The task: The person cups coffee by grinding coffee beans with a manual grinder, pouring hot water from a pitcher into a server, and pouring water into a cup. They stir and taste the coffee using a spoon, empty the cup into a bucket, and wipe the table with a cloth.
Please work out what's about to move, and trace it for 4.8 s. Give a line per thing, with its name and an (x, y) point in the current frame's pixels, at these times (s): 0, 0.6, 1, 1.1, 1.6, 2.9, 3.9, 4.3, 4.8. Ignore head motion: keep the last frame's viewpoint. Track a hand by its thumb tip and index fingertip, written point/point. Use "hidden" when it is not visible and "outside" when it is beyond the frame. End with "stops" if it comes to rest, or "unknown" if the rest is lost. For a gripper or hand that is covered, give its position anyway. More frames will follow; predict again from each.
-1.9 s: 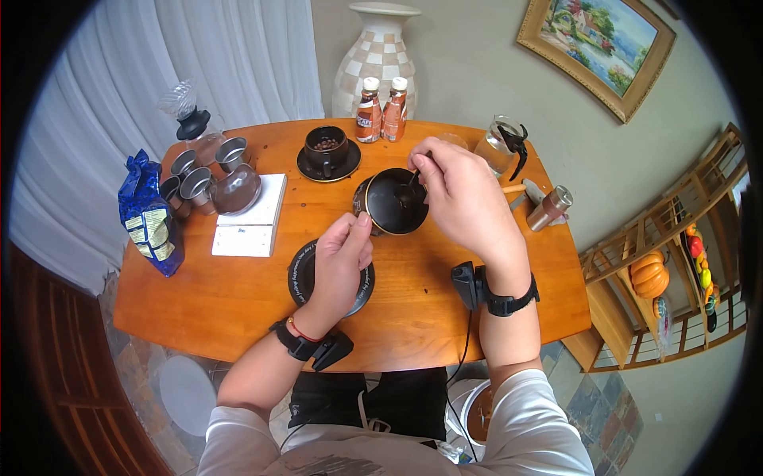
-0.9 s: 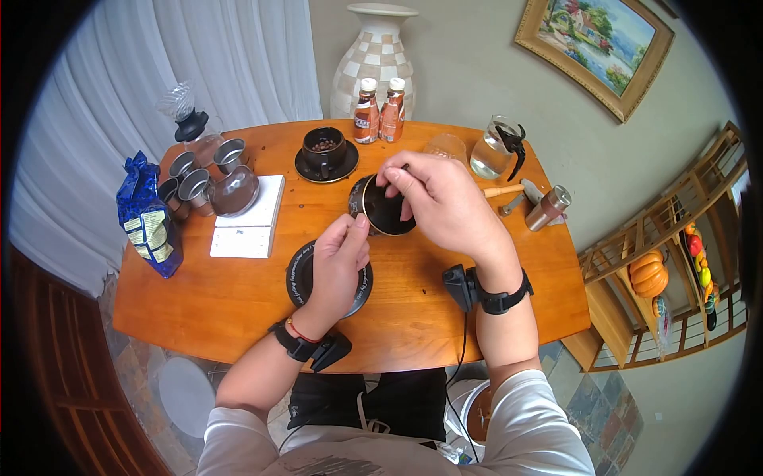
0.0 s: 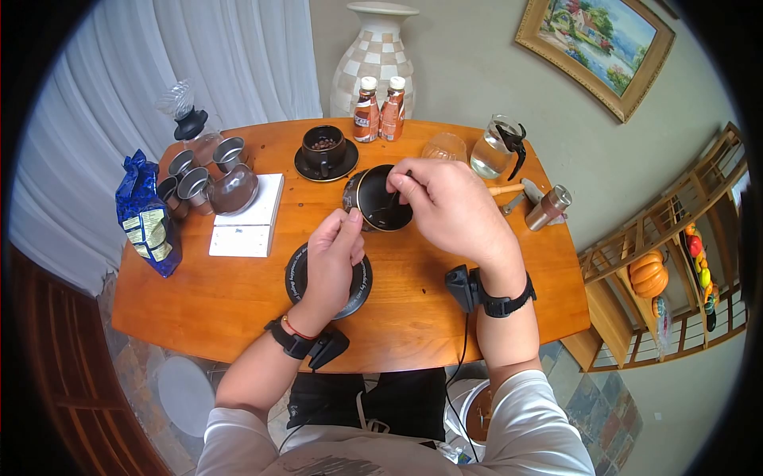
gold spoon with black handle: (392, 200) (388, 199) (384, 178) (374, 191) (395, 178) (396, 179) (395, 169) (396, 172) (396, 177)
right hand: (403, 178)/(401, 184) (398, 182)/(395, 184) (399, 169)/(393, 167) (391, 179)/(384, 180) (411, 161)/(409, 165) (429, 137)/(418, 158) (414, 144)/(404, 153) (393, 188)/(393, 196) (396, 177)/(393, 177)

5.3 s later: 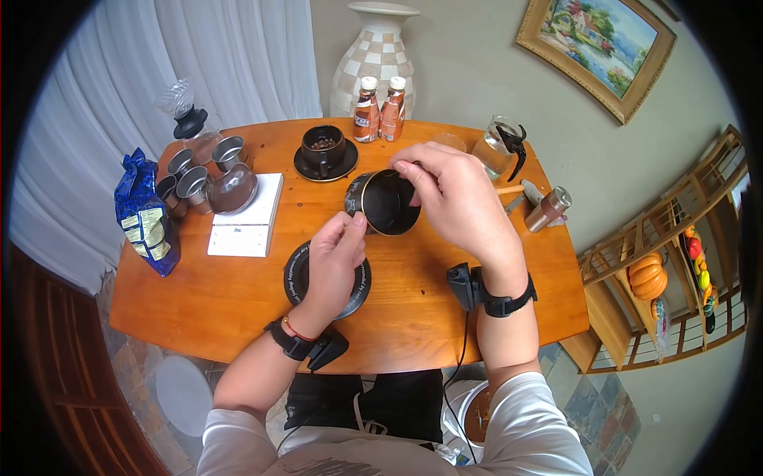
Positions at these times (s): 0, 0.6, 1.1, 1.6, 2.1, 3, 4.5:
gold spoon with black handle: (397, 182) (402, 188) (394, 194) hidden hidden (390, 204) (390, 194)
right hand: (406, 166)/(402, 166) (405, 167)/(402, 167) (405, 176)/(403, 178) (393, 184)/(390, 192) (401, 169)/(394, 173) (400, 177)/(402, 186) (403, 157)/(399, 171)

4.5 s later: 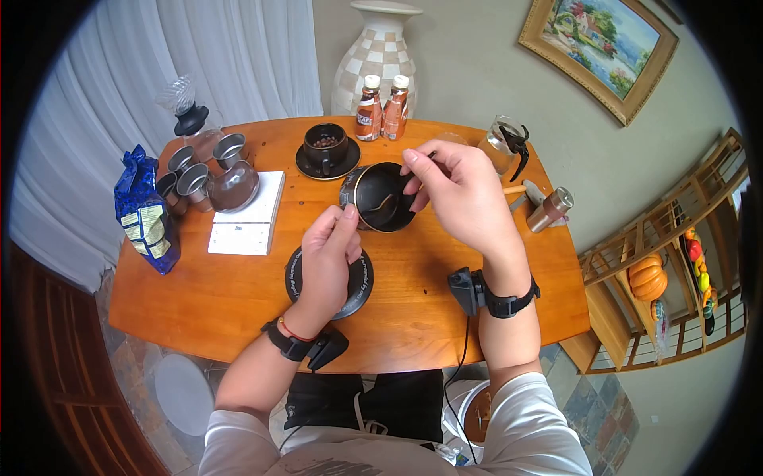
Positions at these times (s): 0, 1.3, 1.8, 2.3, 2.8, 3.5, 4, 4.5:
black cup with gold rim and white drawings: (379, 198) (345, 179) (282, 165) (281, 166) (282, 164) (284, 166) (326, 199) (326, 271)
gold spoon with black handle: (395, 193) (416, 134) (370, 156) (360, 172) (363, 181) (360, 186) stops
left hand: (350, 208)/(351, 231) (317, 187)/(319, 217) (268, 175)/(281, 196) (267, 174)/(281, 191) (269, 173)/(279, 198) (270, 173)/(286, 191) (301, 209)/(305, 241) (303, 284)/(309, 311)
right hand: (408, 156)/(404, 169) (449, 119)/(435, 126) (391, 143)/(378, 153) (377, 168)/(374, 185) (372, 181)/(377, 209) (375, 189)/(390, 218) (509, 292)/(501, 311) (518, 304)/(506, 322)

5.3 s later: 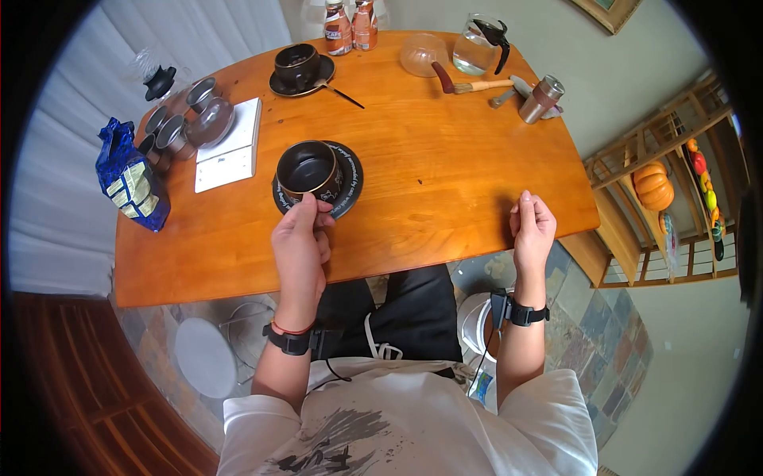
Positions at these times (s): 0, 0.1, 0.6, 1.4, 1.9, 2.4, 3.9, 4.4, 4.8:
black cup with gold rim and white drawings: (310, 174) (310, 174) (307, 173) (307, 171) (356, 169) (586, 281) (551, 336) (547, 338) (546, 341)
left hand: (304, 194)/(325, 208) (308, 195)/(328, 209) (298, 202)/(316, 214) (233, 233)/(248, 243) (238, 235)/(251, 246) (235, 235)/(245, 238) stops

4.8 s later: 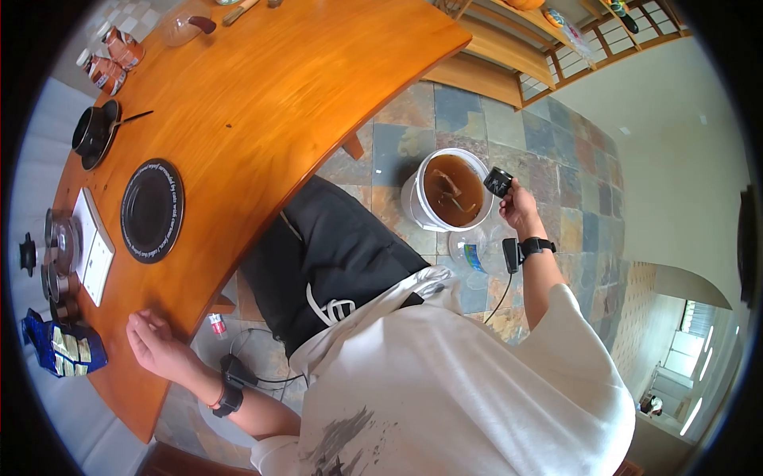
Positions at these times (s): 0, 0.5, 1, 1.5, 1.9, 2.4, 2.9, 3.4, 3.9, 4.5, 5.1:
black cup with gold rim and white drawings: (498, 182) (538, 132) (378, 24) (128, 200) (129, 209) stops
steel manual coffee grinder with brown grip: outside outside outside outside outside outside outside outside (272, 41) (234, 242) (251, 315)
round steel grinder lid: outside outside outside outside outside outside outside outside outside (242, 221) (222, 343)
left hand: (133, 318)/(142, 312) (134, 316)/(144, 311) (135, 314)/(148, 309) (137, 314)/(151, 313) (138, 314)/(153, 312) (140, 314)/(155, 314) (142, 316)/(157, 315) (139, 317)/(156, 317) (145, 314)/(159, 311) (250, 258)/(191, 240) (284, 343)/(249, 296)
right hand: (514, 176)/(510, 191) (557, 137)/(548, 155) (448, 43)/(437, 82) (142, 189)/(157, 216) (140, 201)/(157, 224) (148, 208)/(162, 222) outside/(305, 1) outside (270, 32)/outside (207, 289)/(167, 209) (242, 389)/(152, 309)

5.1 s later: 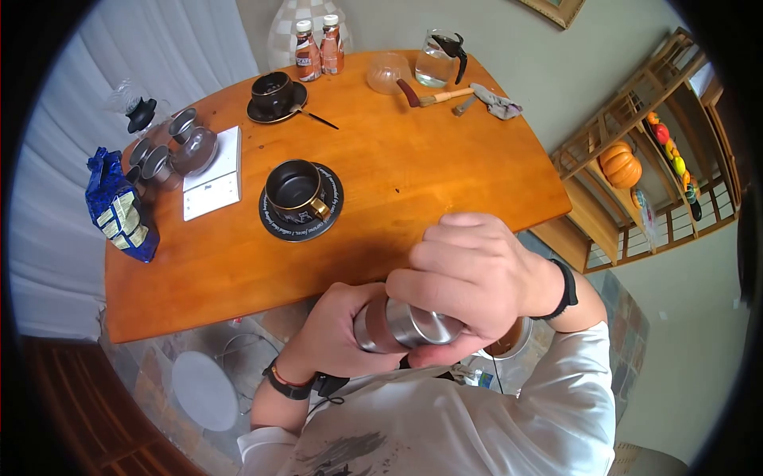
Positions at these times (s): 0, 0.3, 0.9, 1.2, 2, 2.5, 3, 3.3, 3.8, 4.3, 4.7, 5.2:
gold spoon with black handle: (315, 117) (315, 117) (315, 117) (315, 117) (315, 117) (315, 117) (311, 112) (313, 67) (282, 76) (273, 77) (277, 79) (286, 72)
steel manual coffee grinder with brown grip: (391, 324) (373, 324) (329, 369) (313, 362) (199, 249) (171, 65) (109, 84) (138, 76) (137, 80) (135, 77) (116, 86) (152, 84)
round steel grinder lid: (434, 321) (463, 299) (435, 143) (440, 141) (440, 141) (440, 141) hidden hidden hidden hidden hidden hidden
left hand: (408, 350)/(405, 311) (386, 371)/(392, 328) (346, 360)/(330, 351) (327, 352)/(311, 341) (273, 245)/(247, 209) (232, 75)/(209, 36) (152, 64)/(141, 65) (167, 66)/(154, 68) (165, 65)/(152, 68) (162, 59)/(150, 66) (150, 63)/(135, 69) (174, 73)/(159, 71)
right hand: (411, 353)/(403, 282) (434, 325)/(415, 262) (430, 133)/(438, 138) (440, 121)/(454, 121) outside (424, 157)/(408, 150) (326, 118)/(332, 117) (334, 80)/(338, 84) (297, 73)/(302, 74) (278, 70)/(289, 72) (291, 63)/(299, 71) (299, 57)/(306, 62)

